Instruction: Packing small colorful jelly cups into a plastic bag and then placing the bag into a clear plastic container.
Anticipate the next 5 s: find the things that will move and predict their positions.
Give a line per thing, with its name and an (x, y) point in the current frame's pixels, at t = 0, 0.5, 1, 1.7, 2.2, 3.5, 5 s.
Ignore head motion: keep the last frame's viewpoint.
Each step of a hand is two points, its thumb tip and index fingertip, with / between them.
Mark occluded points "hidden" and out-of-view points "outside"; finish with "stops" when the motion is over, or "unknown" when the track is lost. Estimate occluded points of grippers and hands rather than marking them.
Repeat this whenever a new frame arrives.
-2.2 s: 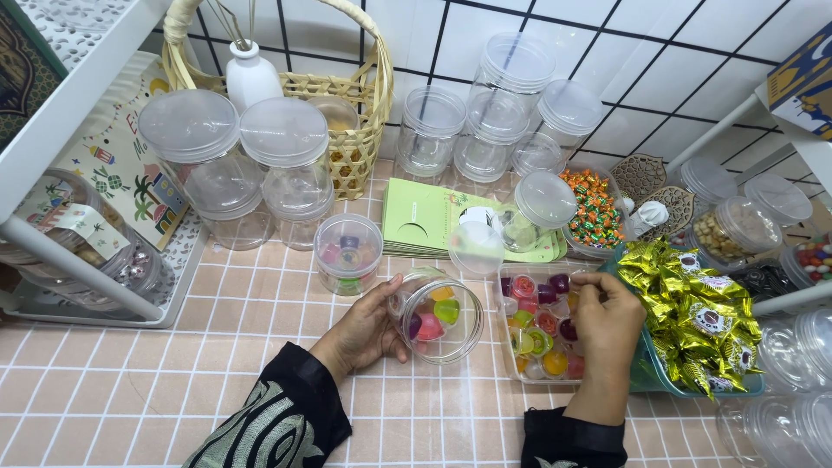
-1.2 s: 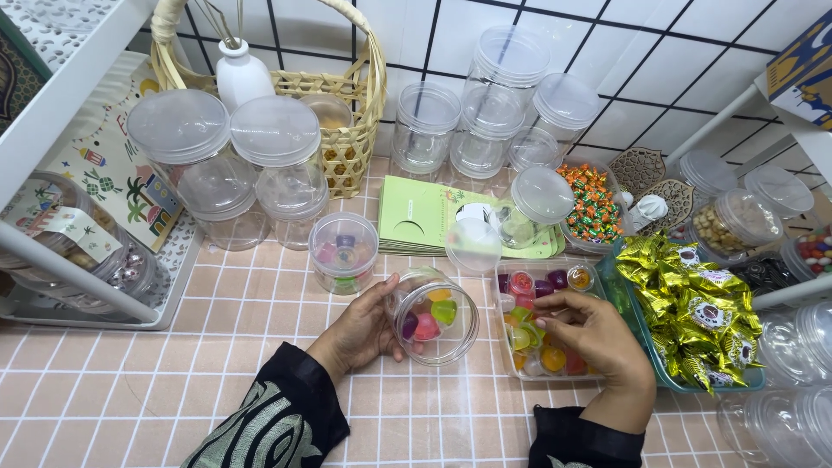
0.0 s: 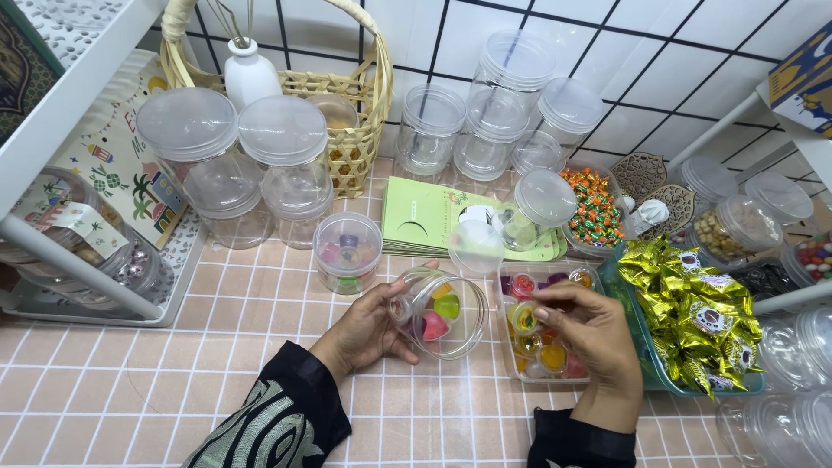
yellow-green jelly cup: (524, 317) (455, 307) (438, 315) hidden hidden hidden hidden
left hand: (399, 280)/(436, 276) (415, 310)/(428, 276) (410, 318)/(425, 280) (398, 293)/(434, 266) (395, 290)/(435, 271) (394, 275)/(439, 303) (393, 272)/(432, 301)
right hand: (533, 318)/(534, 296) (464, 317)/(467, 295) (441, 326)/(430, 319) (544, 295)/(524, 285) (546, 304)/(555, 290) (529, 320)/(530, 299) (530, 310)/(536, 284)

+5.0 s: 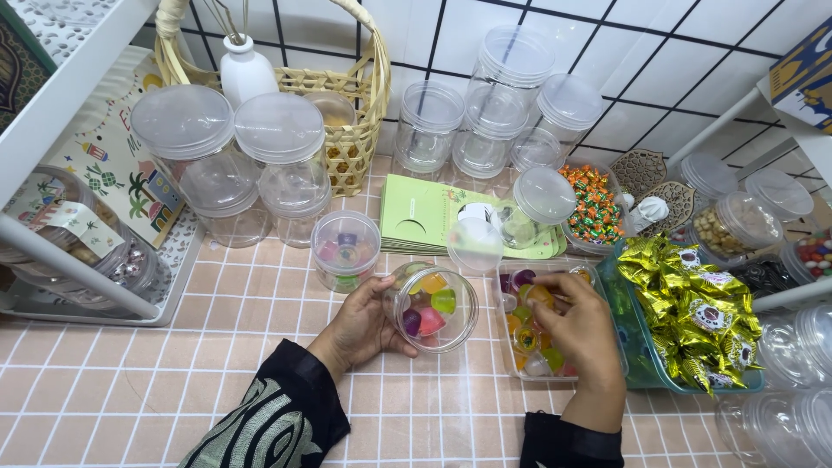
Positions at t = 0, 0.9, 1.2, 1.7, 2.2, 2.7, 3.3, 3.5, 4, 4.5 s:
clear plastic jar with jelly cups: (432, 307) (430, 309) (430, 316) (433, 314) (433, 304) (424, 287) (431, 281) (427, 285) (439, 296) (438, 296)
translucent round jar lid: (474, 243) (474, 243) (474, 243) (474, 243) (474, 243) (478, 246) (486, 263) (453, 270) (465, 293) (467, 293)
orange jelly cup: (536, 298) (453, 310) (442, 309) (434, 305) (427, 302) (413, 287) (422, 283) hidden hidden hidden
left hand: (392, 270)/(432, 299) (401, 284)/(429, 277) (412, 292)/(436, 286) (412, 291)/(434, 281) (401, 281)/(431, 274) (376, 258)/(428, 285) (384, 261)/(435, 291) (396, 268)/(437, 273) (408, 279)/(423, 260) (423, 294)/(419, 256)
right hand: (530, 308)/(536, 282) (442, 334)/(460, 326) (431, 321)/(455, 337) (431, 334)/(432, 330) (507, 304)/(482, 298) (465, 311)/(463, 284) (483, 284)/(491, 255) (457, 310)/(460, 298) (444, 330)/(475, 279) (435, 325)/(464, 252)

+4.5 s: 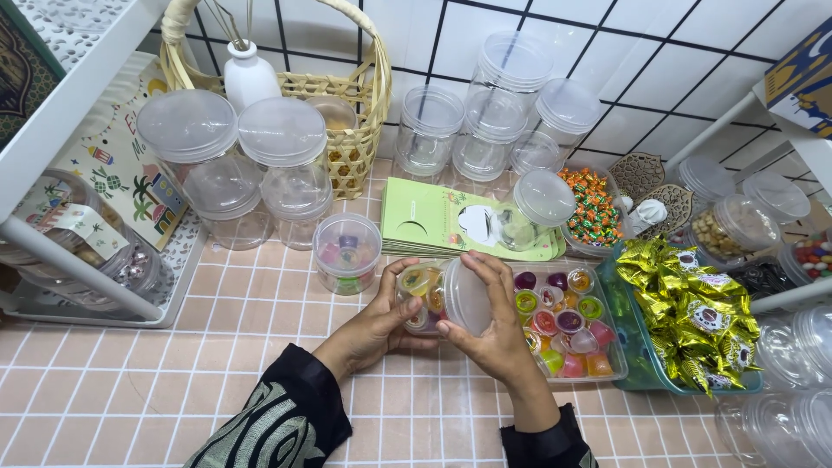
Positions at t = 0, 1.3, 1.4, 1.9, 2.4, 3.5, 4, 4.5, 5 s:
clear plastic jar with jelly cups: (438, 298) (440, 296) (439, 295) (448, 296) (457, 289) (419, 282) (420, 283) (417, 282) (391, 280)
translucent round jar lid: (467, 295) (465, 294) (464, 294) (473, 296) (475, 282) (422, 271) (423, 272) (420, 272) (391, 272)
lidded clear jar of jelly cups: (347, 254) (347, 254) (347, 254) (347, 254) (347, 254) (347, 252) (324, 259) (244, 259) (241, 269)
left hand: (423, 296)/(420, 258) (415, 288)/(418, 256) (416, 289)/(420, 257) (423, 298)/(421, 255) (415, 291)/(414, 254) (381, 267)/(366, 245) (350, 270)/(332, 230) (274, 274)/(252, 239) (416, 310)/(405, 250)
right hand: (436, 327)/(464, 254) (509, 285)/(497, 259) (477, 325)/(485, 252) (450, 324)/(476, 256) (447, 316)/(487, 250) (423, 312)/(446, 266) (423, 312)/(444, 267) (424, 311)/(446, 267) (420, 325)/(430, 270)

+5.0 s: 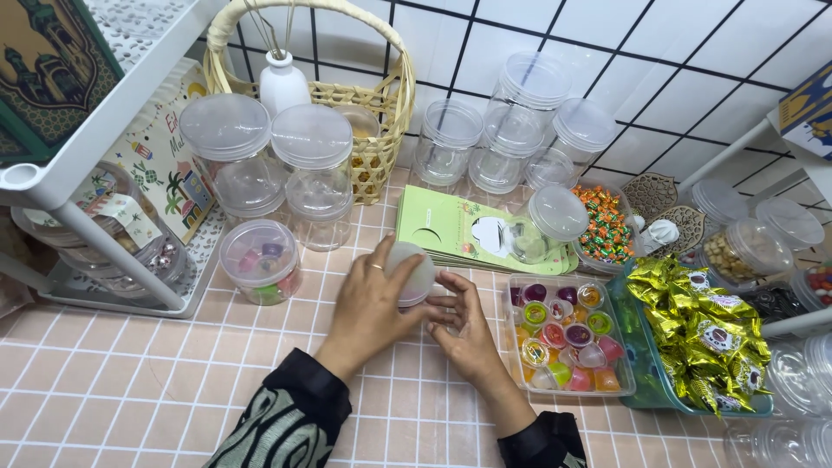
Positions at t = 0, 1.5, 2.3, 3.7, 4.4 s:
clear plastic jar with jelly cups: (408, 281) (337, 264) stops
translucent round jar lid: (408, 273) (337, 254) stops
clear plastic jar: (449, 139) (452, 143) (463, 221) (472, 298) (463, 294)
translucent round jar lid: (452, 124) (454, 127) (469, 209) (503, 300) (497, 296)
left hand: (428, 313)/(421, 254) (464, 178)/(438, 122) (470, 243)/(419, 189) (452, 299)/(449, 251) (430, 275)/(445, 262)
right hand: (431, 328)/(443, 275) (474, 306)/(469, 297) (514, 300)/(515, 280) (487, 311)/(503, 269) (470, 318)/(510, 256)

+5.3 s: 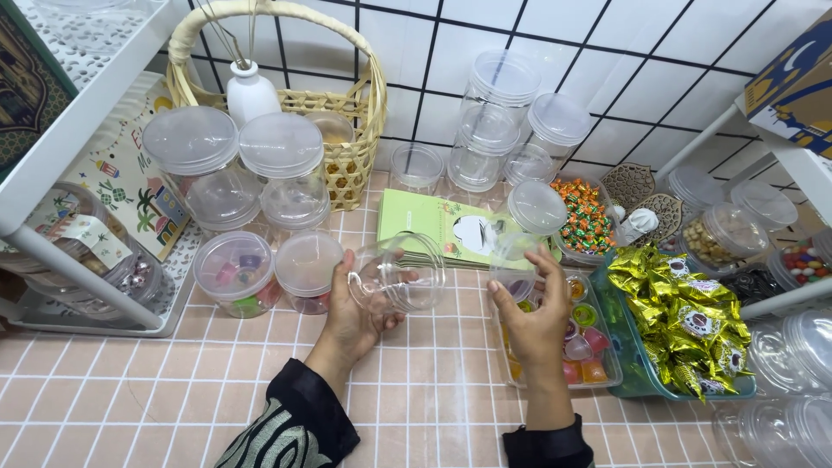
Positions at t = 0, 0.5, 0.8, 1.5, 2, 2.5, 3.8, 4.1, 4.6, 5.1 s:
clear plastic jar: (397, 274) (392, 274) (392, 273) (424, 294) (434, 292) (438, 297) (434, 294) (436, 299) (438, 303) (443, 312)
translucent round jar lid: (517, 266) (457, 235) (455, 231) stops
purple jelly cup: (520, 287) (520, 287) (520, 287) (523, 286) (506, 282) (443, 302) (419, 300) (423, 306) (421, 312) (423, 318)
whitish jelly cup: hidden hidden hidden hidden hidden hidden (528, 279) (468, 304) (445, 314) hidden
left hand: (345, 251)/(400, 254) (337, 250)/(401, 252) (338, 250)/(400, 253) (378, 271)/(412, 251) (389, 273)/(418, 259) (404, 289)/(422, 255) (400, 285)/(414, 253) (406, 284)/(421, 258) (410, 282)/(426, 263) (422, 289)/(433, 271)
right hand: (491, 284)/(526, 255) (443, 267)/(455, 234) (446, 264)/(445, 236) (516, 288)/(522, 283) (511, 294)/(511, 264) (454, 307)/(457, 303) (533, 285)/(538, 275) (469, 308)/(469, 301) (451, 315)/(450, 311) (448, 318)/(442, 303)

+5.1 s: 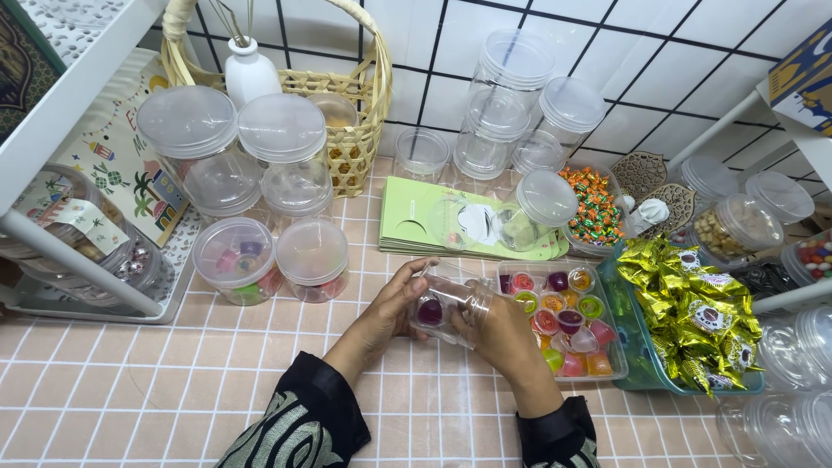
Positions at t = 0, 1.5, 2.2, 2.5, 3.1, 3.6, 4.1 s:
clear plastic jar: (449, 304) (435, 292) (442, 296) (442, 295) (440, 289) (442, 299) (448, 302)
purple jelly cup: (429, 312) (430, 296) (432, 292) (430, 294) (426, 290) (437, 304) (436, 308)
green jelly cup: (525, 302) (523, 302) (470, 304) (473, 297) (498, 289) (443, 285) (444, 290)
left hand: (427, 281)/(438, 263) (388, 275)/(422, 248) (400, 290)/(423, 248) (401, 283)/(421, 248) (400, 265)/(425, 254) (427, 280)/(438, 256) (426, 276)/(439, 262)
right hand: (453, 310)/(447, 295) (522, 298)/(525, 281) (481, 308)/(483, 302) (482, 299)/(488, 303) (494, 306)/(513, 272) (458, 304)/(449, 297) (469, 307)/(461, 309)

